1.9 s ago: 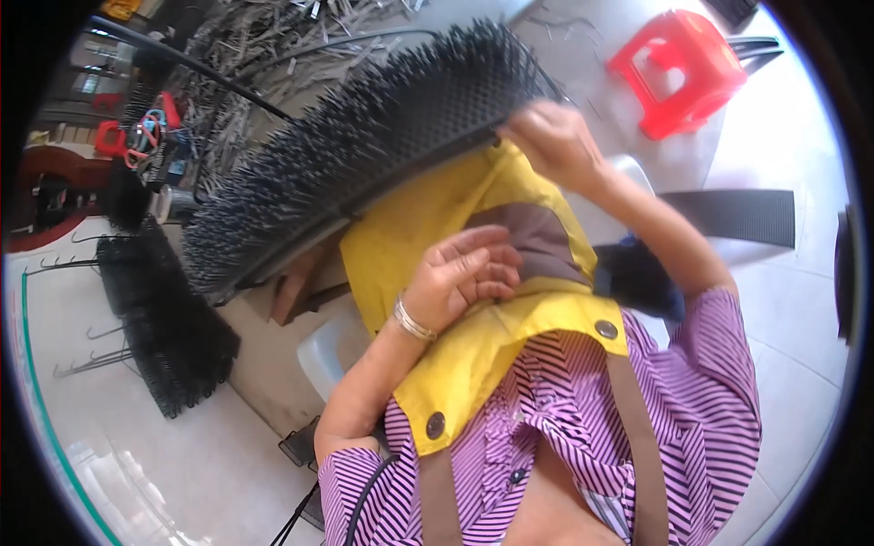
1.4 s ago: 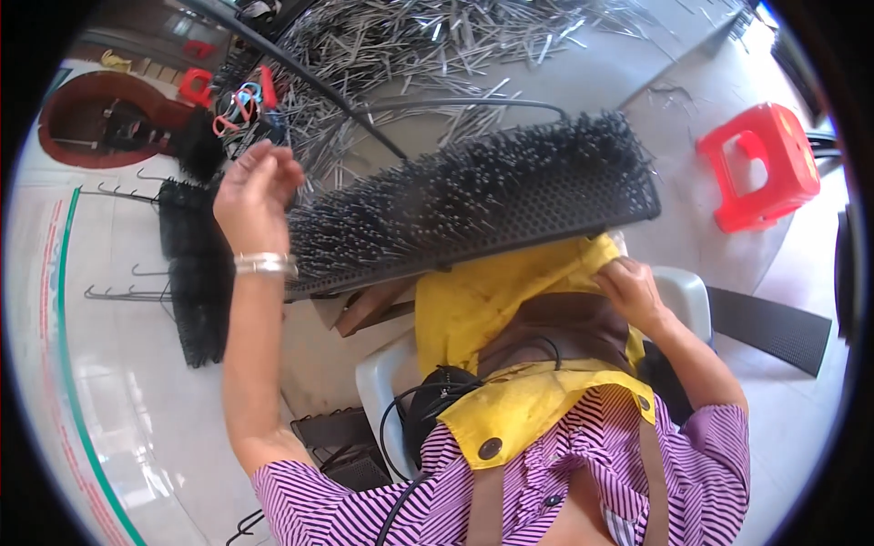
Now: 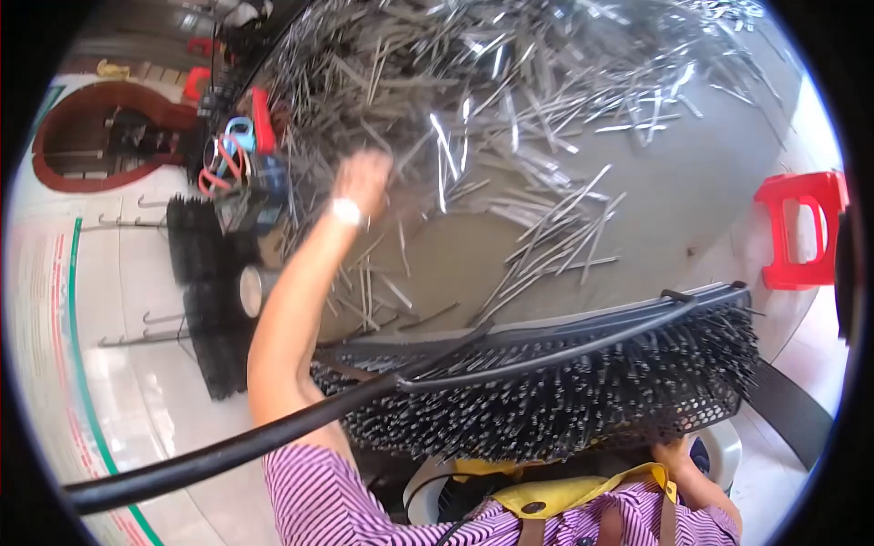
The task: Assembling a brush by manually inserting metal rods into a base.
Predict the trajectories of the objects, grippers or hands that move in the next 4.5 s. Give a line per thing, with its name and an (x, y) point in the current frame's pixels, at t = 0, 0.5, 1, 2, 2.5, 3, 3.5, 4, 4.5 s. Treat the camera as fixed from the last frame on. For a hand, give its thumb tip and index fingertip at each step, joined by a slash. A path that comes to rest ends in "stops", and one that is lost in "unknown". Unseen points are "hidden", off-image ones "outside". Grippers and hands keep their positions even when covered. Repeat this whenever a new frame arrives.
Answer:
bundle of metal rods: (369, 161) (391, 130) (208, 169) (568, 516) (584, 504) (572, 488) (562, 480) (561, 478) (568, 485)
single metal rod: hidden hidden hidden hidden hidden (610, 473) (662, 390) hidden hidden
left hand: (368, 188)/(382, 165) (393, 167)/(379, 144) (228, 163)/(229, 173) (589, 502)/(589, 494) (597, 501)/(598, 500) (595, 496)/(594, 486) (586, 486)/(586, 471) (586, 485)/(586, 471) (586, 491)/(587, 483)
right hand: (648, 433)/(649, 412) (633, 418)/(641, 414) (630, 406)/(636, 400) (556, 529)/(586, 482) (604, 488)/(599, 473) (621, 469)/(619, 451) (711, 378)/(712, 366) (653, 393)/(664, 385) (590, 472)/(590, 456)

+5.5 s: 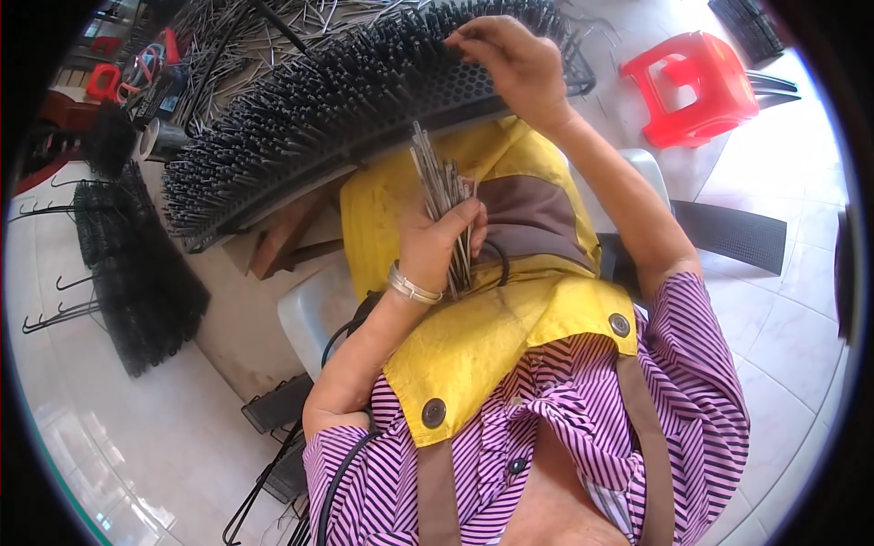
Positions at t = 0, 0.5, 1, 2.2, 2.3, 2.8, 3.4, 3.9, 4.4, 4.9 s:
few metal rods: (452, 57) (449, 45) (445, 25) hidden hidden hidden hidden hidden hidden hidden
few metal rods: hidden hidden hidden hidden hidden hidden hidden hidden (487, 221) (469, 47)
left hand: (476, 201)/(469, 186) (475, 203)/(469, 188) (472, 201)/(468, 185) (456, 199)/(452, 190) (453, 200)/(451, 198) (472, 188)/(469, 189) (473, 202)/(473, 187) (473, 215)/(468, 193) (457, 209)/(454, 202) (461, 208)/(458, 202)
right hand: (468, 41)/(465, 31) (473, 26)/(466, 22) (454, 17)/(451, 12) (450, 49)/(449, 41) (444, 55)/(440, 45) (445, 43)/(443, 40) (447, 82)/(446, 54) (470, 199)/(466, 198) (501, 173)/(497, 172) (500, 21)/(496, 17)

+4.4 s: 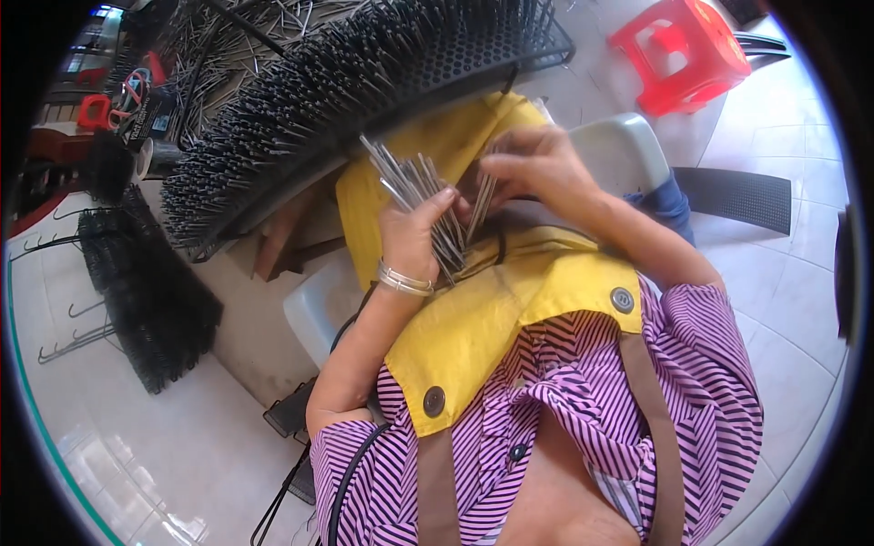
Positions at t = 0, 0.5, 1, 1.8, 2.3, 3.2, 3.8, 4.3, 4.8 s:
few metal rods: (481, 202) (442, 30) (422, 39) hidden hidden hidden hidden hidden hidden
few metal rods: hidden hidden hidden hidden hidden hidden (484, 146) (428, 37) hidden
right hand: (489, 153)/(485, 152) (469, 0)/outside (423, 34)/(417, 23) (404, 28)/(410, 19) (387, 36)/(394, 27) (446, 179)/(447, 190) (489, 108)/(489, 112) (431, 11)/(431, 15) (373, 43)/(404, 36)

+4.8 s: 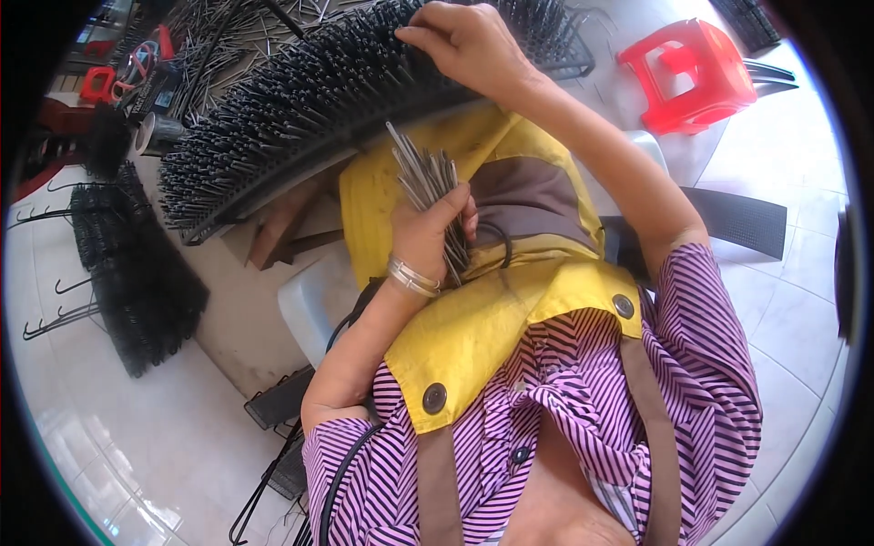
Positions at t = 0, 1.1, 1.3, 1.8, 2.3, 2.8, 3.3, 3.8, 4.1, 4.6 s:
few metal rods: hidden (480, 186) (487, 172) (494, 49) (478, 34) (478, 30) (473, 32) (470, 31) (475, 31) (466, 35)
right hand: (399, 35)/(429, 33) (473, 167)/(473, 173) (495, 132)/(490, 139) (531, 20)/(526, 19) (502, 13)/(497, 7) (504, 16)/(498, 9) (495, 21)/(488, 12) (490, 25)/(481, 15) (497, 18)/(488, 8) (491, 23)/(482, 15)

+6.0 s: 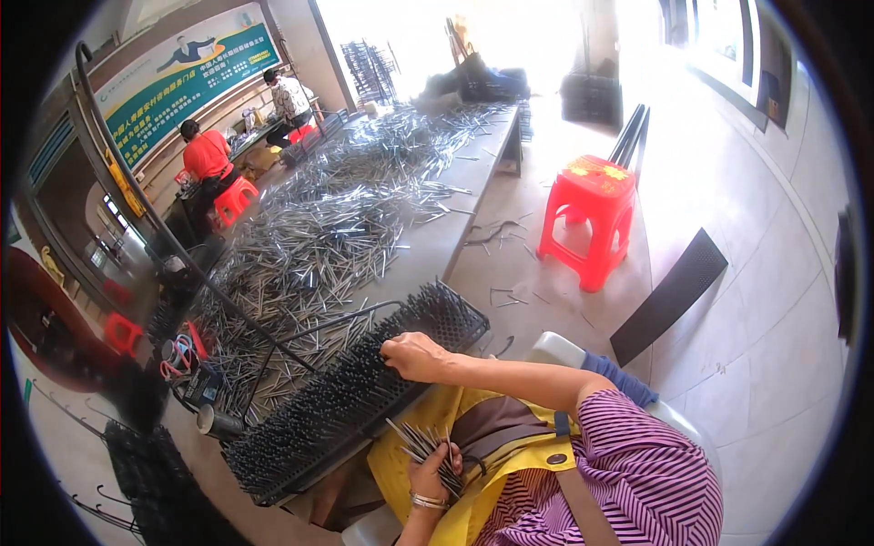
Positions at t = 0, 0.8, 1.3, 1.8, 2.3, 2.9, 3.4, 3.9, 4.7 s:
few metal rods: hidden hidden hidden hidden hidden (456, 437) (460, 438) (418, 352) (397, 370)
right hand: (389, 364)/(390, 356) (396, 350)/(394, 345) (394, 359)/(394, 350) (430, 429)/(431, 426) (434, 434)/(441, 440) (445, 425)/(450, 429) (456, 411)/(456, 413) (427, 327)/(423, 324) (401, 354)/(394, 349)

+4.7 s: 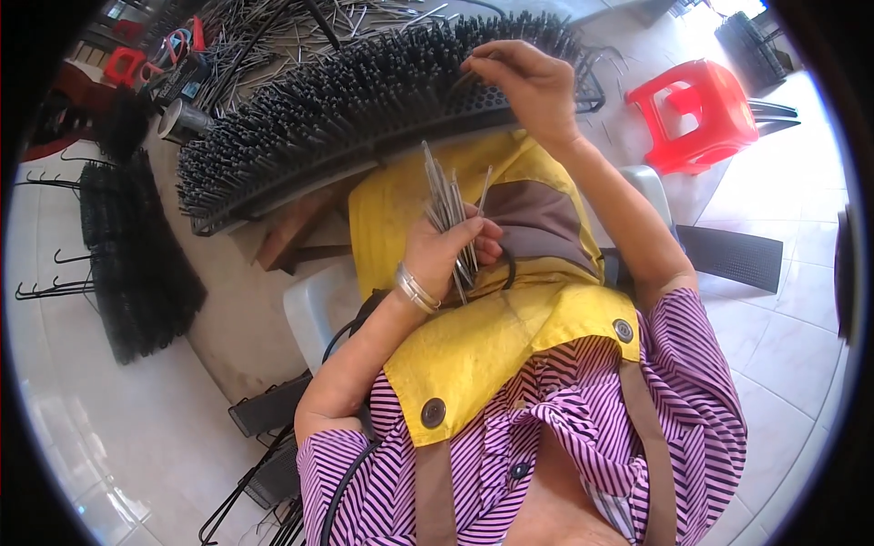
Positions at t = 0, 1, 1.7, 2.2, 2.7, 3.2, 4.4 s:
single metal rod: hidden hidden (493, 138) (461, 83) hidden hidden hidden
few metal rods: hidden hidden hidden hidden hidden (483, 199) (476, 66)
right hand: (479, 65)/(473, 54) (441, 86)/(461, 84) (512, 106)/(507, 103) (466, 67)/(466, 49) (449, 134)/(456, 129) (489, 156)/(486, 163) (477, 63)/(477, 47)

